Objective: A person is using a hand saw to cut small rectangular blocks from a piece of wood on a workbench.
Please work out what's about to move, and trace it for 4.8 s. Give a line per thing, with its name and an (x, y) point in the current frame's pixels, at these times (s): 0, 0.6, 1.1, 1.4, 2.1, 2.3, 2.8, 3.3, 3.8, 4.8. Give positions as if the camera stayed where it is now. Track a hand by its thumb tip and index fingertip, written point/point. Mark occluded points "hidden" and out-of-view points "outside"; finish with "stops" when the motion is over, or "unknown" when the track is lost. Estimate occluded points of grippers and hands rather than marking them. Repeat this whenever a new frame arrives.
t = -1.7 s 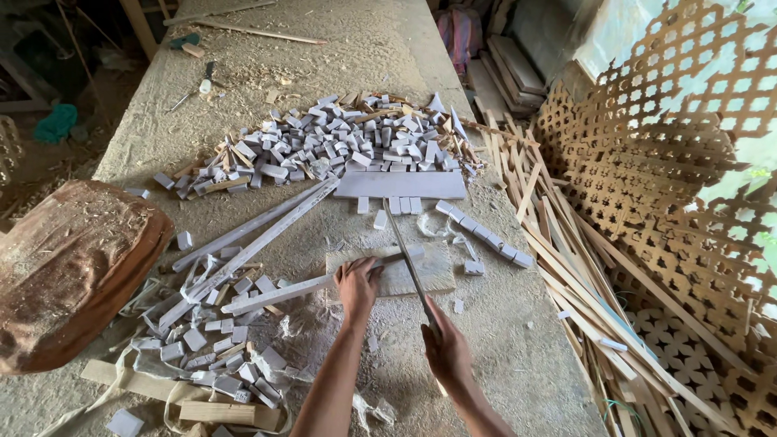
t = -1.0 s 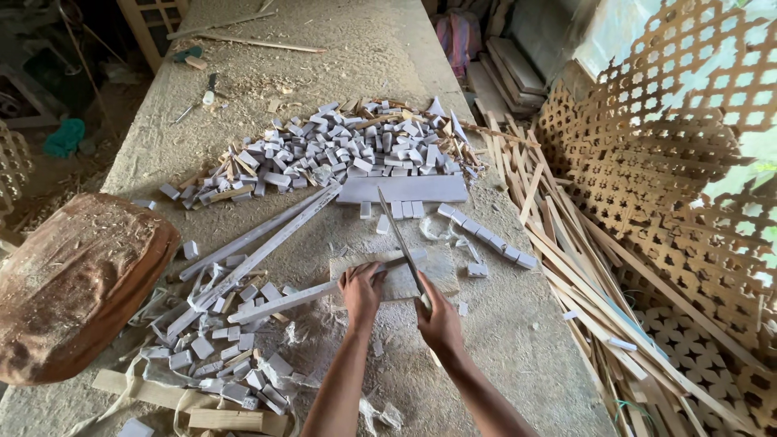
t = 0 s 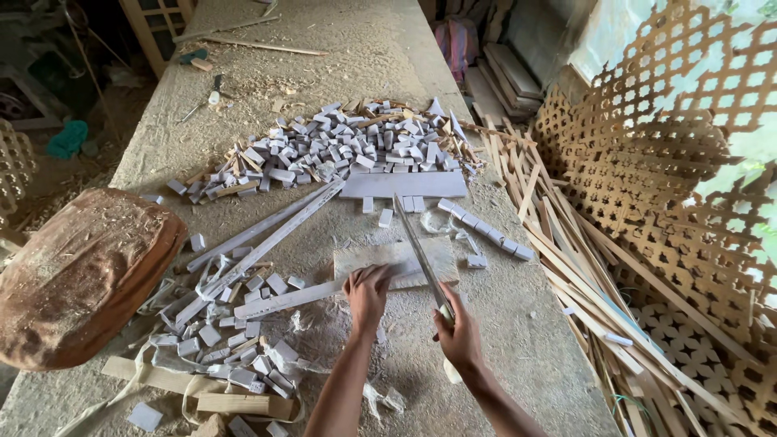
hand saw: (433, 284) (422, 272) (423, 272) (434, 293) (440, 299) (437, 294) (422, 264) (424, 269) (440, 303) (421, 266)
right hand: (432, 314)/(442, 285) (423, 305)/(429, 274) (425, 305)/(429, 274) (438, 327)/(443, 297) (445, 338)/(451, 305) (441, 325)/(446, 294) (425, 296)/(429, 265) (425, 302)/(430, 271) (447, 344)/(451, 315) (428, 301)/(428, 273)

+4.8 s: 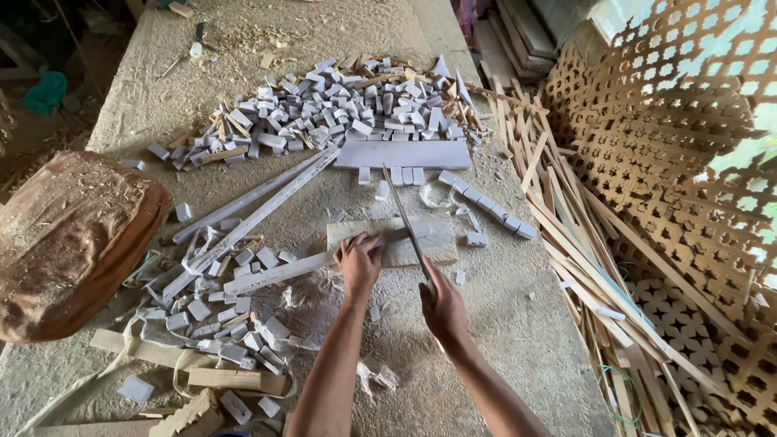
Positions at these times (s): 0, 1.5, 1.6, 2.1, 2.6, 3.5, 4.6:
hand saw: (416, 249) (434, 289) (431, 282) (417, 246) (422, 258) (435, 287) (417, 246)
right hand: (422, 285)/(424, 256) (438, 328)/(444, 296) (434, 319)/(440, 287) (418, 275)/(420, 248) (423, 290)/(425, 258) (440, 329)/(445, 299) (421, 276)/(422, 249)

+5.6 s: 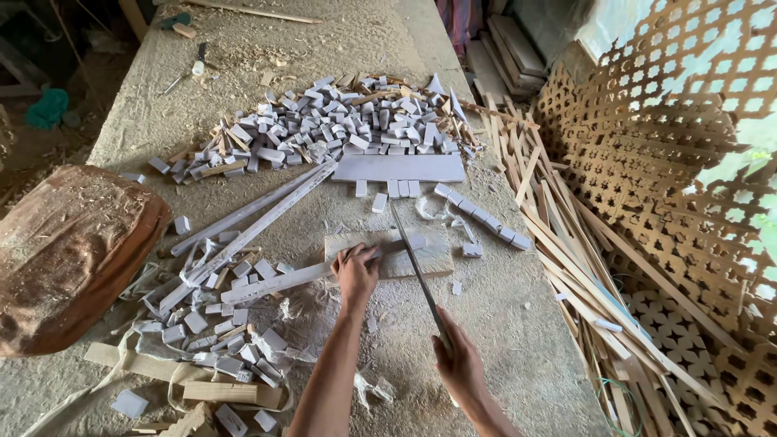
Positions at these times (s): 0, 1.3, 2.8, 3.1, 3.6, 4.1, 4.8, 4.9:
hand saw: (429, 297) (411, 255) (413, 265) (411, 260) (411, 256) (411, 263) stops
left hand: (380, 261)/(375, 245) (378, 260)/(373, 245) (379, 261)/(374, 245) (374, 261)/(374, 245) (376, 255)/(380, 252) (382, 272)/(380, 252) stops
right hand: (434, 341)/(440, 312) (411, 288)/(418, 257) (415, 298)/(421, 269) (411, 292)/(422, 264) (412, 294)/(424, 264) (414, 296)/(418, 265) (417, 302)/(419, 270) (417, 302)/(420, 270)

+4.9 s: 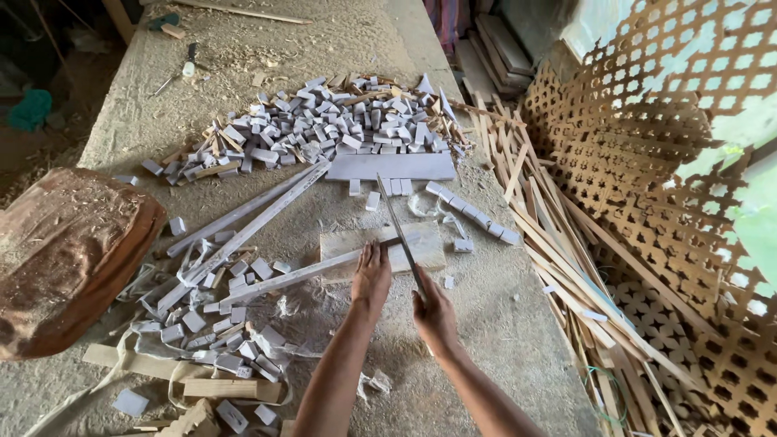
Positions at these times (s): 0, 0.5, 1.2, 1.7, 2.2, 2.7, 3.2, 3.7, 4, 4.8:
hand saw: (410, 257) (413, 256) (420, 277) (423, 283) (413, 262) (417, 274) (428, 293) (417, 274) (412, 260) (413, 263)
right hand: (414, 295)/(417, 265) (420, 293)/(421, 264) (428, 315)/(428, 289) (427, 318)/(430, 288) (417, 295)/(416, 265) (422, 312)/(426, 282) (432, 330)/(436, 299) (423, 305)/(425, 274) (414, 290)/(414, 259) (413, 291)/(415, 258)

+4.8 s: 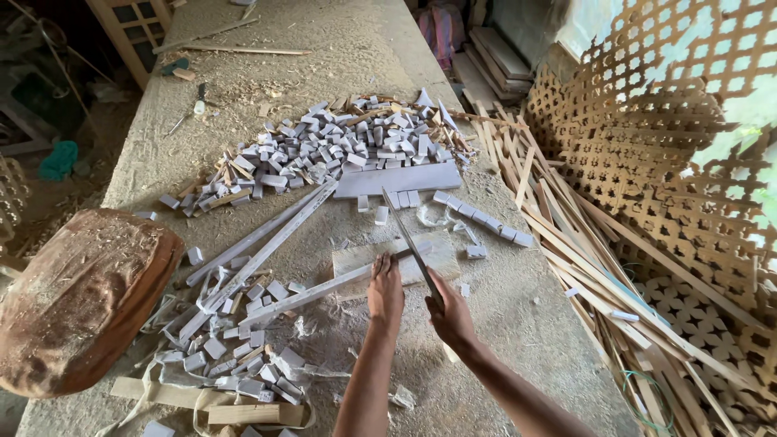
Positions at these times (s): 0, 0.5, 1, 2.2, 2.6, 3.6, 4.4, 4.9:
hand saw: (424, 271) (433, 291) (440, 305) (422, 273) (435, 291) (427, 277) (424, 274) (438, 299)
right hand: (426, 299)/(424, 266) (440, 331)/(442, 298) (449, 344)/(449, 310) (428, 301)/(426, 271) (445, 327)/(445, 297) (436, 310)/(433, 279) (429, 308)/(426, 275) (447, 339)/(448, 307)

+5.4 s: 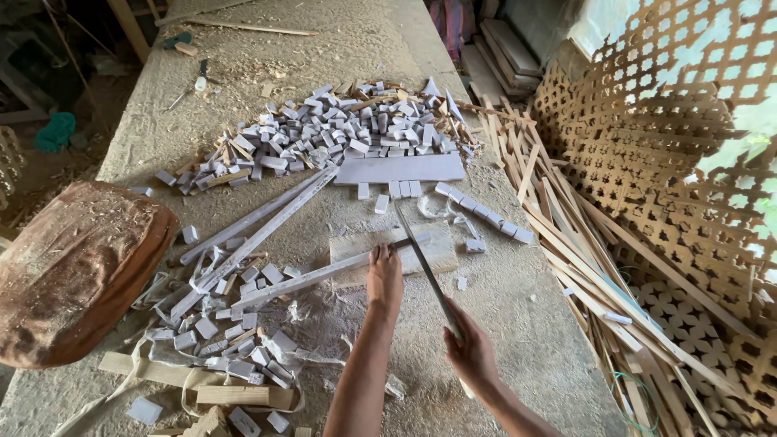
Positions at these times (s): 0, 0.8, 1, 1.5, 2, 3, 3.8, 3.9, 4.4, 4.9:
hand saw: (437, 291) (418, 253) (419, 255) (420, 258) (438, 296) (421, 261) (421, 261) (424, 269) (442, 297) (439, 292)
right hand: (444, 334)/(447, 299) (426, 284)/(423, 255) (425, 283)/(423, 255) (422, 288)/(421, 257) (446, 335)/(447, 302) (429, 294)/(426, 263) (428, 292)/(427, 261) (430, 302)/(426, 268) (451, 336)/(450, 302) (448, 330)/(447, 298)

